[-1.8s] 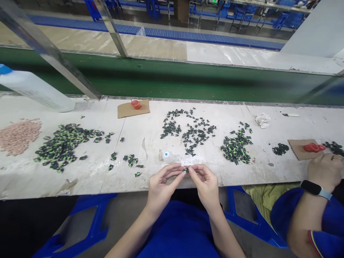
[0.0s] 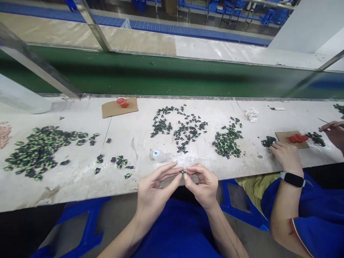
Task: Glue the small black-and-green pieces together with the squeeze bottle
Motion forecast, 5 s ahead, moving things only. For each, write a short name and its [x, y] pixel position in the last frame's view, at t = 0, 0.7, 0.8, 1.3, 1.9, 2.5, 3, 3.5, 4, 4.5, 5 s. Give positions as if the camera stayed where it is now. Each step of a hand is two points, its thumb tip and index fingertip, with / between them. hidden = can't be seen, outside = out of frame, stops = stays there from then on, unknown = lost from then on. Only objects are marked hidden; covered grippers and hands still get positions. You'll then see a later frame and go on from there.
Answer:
small squeeze glue bottle with blue tip: [159, 156] [159, 156] [159, 156] [171, 155] [187, 160] [208, 162] [222, 161] [212, 159] [191, 158] stops
small black-and-green piece: hidden hidden hidden [157, 166] [166, 166] [177, 163] hidden hidden hidden hidden hidden
small black-and-green piece: [128, 176] [128, 176] [128, 176] [128, 176] [128, 176] [128, 176] [128, 172] [154, 166] [171, 162] stops
left hand: [181, 176]/[177, 165] [127, 169]/[134, 165] [128, 167]/[138, 163] [154, 166]/[159, 166] [163, 168]/[164, 161] [177, 165]/[178, 161] [138, 161]/[142, 156] [152, 167]/[156, 166] [168, 164]/[169, 158] stops
right hand: [185, 174]/[184, 170] [221, 148]/[223, 143] [206, 148]/[209, 141] [164, 160]/[170, 154] [187, 159]/[187, 160] [217, 159]/[210, 157] [230, 160]/[221, 156] [219, 158]/[212, 155] [191, 155]/[193, 158] [187, 157]/[190, 160] [187, 157]/[190, 160]

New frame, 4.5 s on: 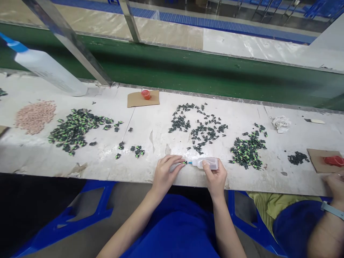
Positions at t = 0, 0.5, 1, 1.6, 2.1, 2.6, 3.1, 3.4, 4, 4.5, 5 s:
small squeeze glue bottle with blue tip: [205, 163] [205, 163] [205, 164] [205, 164] [192, 156] [169, 155] stops
small black-and-green piece: [185, 163] [185, 162] [185, 163] [185, 162] [168, 162] [158, 165] [175, 174] [187, 170] [190, 170] [192, 171] [192, 173]
tiny black piece: hidden hidden hidden hidden hidden hidden [190, 152] [194, 169] [192, 169] [194, 170] [193, 172]
left hand: [183, 163]/[183, 159] [183, 163]/[184, 160] [183, 163]/[184, 160] [184, 163]/[184, 160] [166, 164]/[165, 159] [156, 168]/[155, 166] [175, 177]/[175, 173] [185, 174]/[185, 170] [188, 176]/[190, 171] [192, 175]/[193, 172] [191, 176]/[193, 173]
right hand: [203, 161]/[205, 164] [203, 161]/[205, 164] [203, 161]/[205, 165] [203, 161]/[205, 164] [188, 162]/[198, 158] [181, 156]/[178, 146] [189, 155]/[185, 152] [195, 170]/[193, 168] [193, 173]/[191, 171] [195, 174]/[193, 173] [194, 176]/[192, 174]

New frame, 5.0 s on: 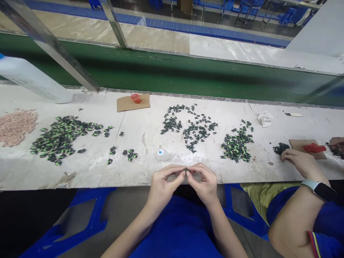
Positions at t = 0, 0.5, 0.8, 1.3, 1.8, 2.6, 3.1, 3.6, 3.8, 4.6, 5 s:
small squeeze glue bottle with blue tip: [162, 155] [162, 155] [162, 155] [162, 155] [173, 155] [190, 158] [189, 157] [189, 157] [188, 158] [171, 150] [172, 151]
small black-and-green piece: [186, 169] [227, 156] hidden hidden hidden hidden hidden hidden hidden hidden hidden
small black-and-green piece: hidden hidden hidden hidden [149, 154] [171, 160] [171, 161] [172, 160] [171, 161] stops
left hand: [184, 173]/[187, 170] [164, 168]/[158, 158] [126, 156]/[123, 155] [132, 161]/[135, 156] [148, 154]/[150, 154] [169, 161]/[170, 157] [170, 161]/[170, 158] [170, 161]/[170, 158] [170, 161]/[170, 158] [168, 162]/[171, 160] [170, 167]/[170, 164]
right hand: [188, 172]/[185, 170] [228, 157]/[229, 156] [199, 156]/[207, 144] [169, 155]/[176, 142] [165, 161]/[170, 154] [189, 155]/[190, 160] [188, 155]/[189, 161] [188, 156]/[190, 162] [188, 155]/[190, 162] [169, 156]/[177, 148] [203, 145]/[201, 145]

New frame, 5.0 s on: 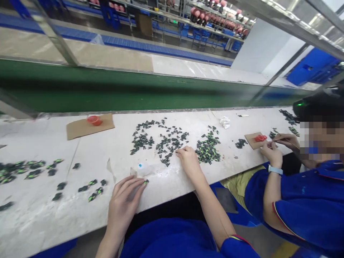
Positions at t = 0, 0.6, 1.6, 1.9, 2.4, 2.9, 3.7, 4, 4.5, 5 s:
small black-and-green piece: [146, 181] [148, 186] [165, 175] [166, 177] [168, 180] [172, 182] [171, 179] [169, 179] [170, 179] [172, 184]
tiny black piece: hidden [177, 161] [166, 173] [167, 175] [169, 179] [173, 181] [171, 177] [170, 177] [171, 178] [173, 183]
left hand: [145, 185]/[146, 183] [145, 190]/[145, 185] [164, 178]/[166, 175] [163, 182]/[168, 176] [165, 184]/[169, 179] [168, 186]/[170, 182] [162, 181]/[172, 177] [163, 180]/[172, 177] [163, 180]/[171, 178] [166, 185]/[174, 182]
right hand: [178, 153]/[176, 154] [180, 161]/[174, 162] [168, 174]/[164, 174] [170, 179]/[165, 179] [172, 183]/[164, 178] [174, 183]/[172, 179] [170, 181]/[170, 177] [171, 181]/[169, 177] [172, 182]/[170, 177] [172, 185]/[174, 177]

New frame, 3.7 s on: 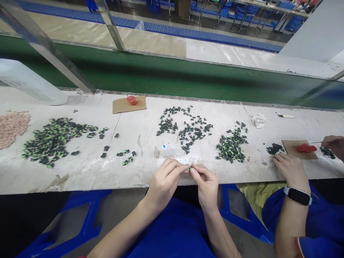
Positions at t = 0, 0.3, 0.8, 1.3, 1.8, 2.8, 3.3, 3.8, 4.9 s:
bunch of black-and-green pieces: [55, 140] [55, 140] [55, 140] [55, 140] [55, 140] [55, 140] [55, 130] [100, 139] [118, 149]
left hand: [182, 168]/[192, 167] [183, 167]/[192, 167] [183, 168]/[191, 168] [184, 173]/[193, 172] [183, 169]/[191, 168] [182, 171]/[191, 162] [75, 128]/[58, 124] [102, 137]/[105, 133] [124, 130]/[136, 132]
right hand: [189, 170]/[189, 167] [189, 170]/[189, 166] [190, 172]/[189, 166] [190, 175]/[193, 167] [190, 171]/[189, 168] [194, 169]/[195, 166] [222, 153]/[224, 150] [219, 154]/[220, 152] [220, 155]/[220, 154]

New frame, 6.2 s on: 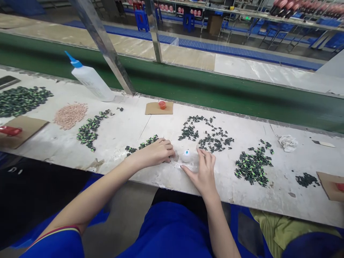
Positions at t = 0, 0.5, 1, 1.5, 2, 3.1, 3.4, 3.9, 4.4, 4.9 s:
small squeeze glue bottle with blue tip: [187, 156] [205, 167] [229, 177] [209, 175] [207, 174] [207, 175] [208, 174] [207, 174] [224, 169] [224, 167]
left hand: [170, 159]/[172, 158] [176, 161]/[174, 166] [189, 174]/[191, 170] [187, 170]/[190, 171] [187, 170]/[190, 171] [187, 170]/[189, 171] [187, 170]/[190, 171] [187, 170]/[189, 171] [188, 171]/[190, 172] [196, 151]/[201, 154]
right hand: [183, 164]/[194, 148] [196, 169]/[203, 166] [229, 178]/[226, 174] [210, 171]/[208, 177] [208, 170]/[205, 176] [208, 170]/[205, 176] [209, 171]/[206, 177] [207, 170]/[205, 177] [220, 171]/[225, 171] [217, 169]/[236, 161]

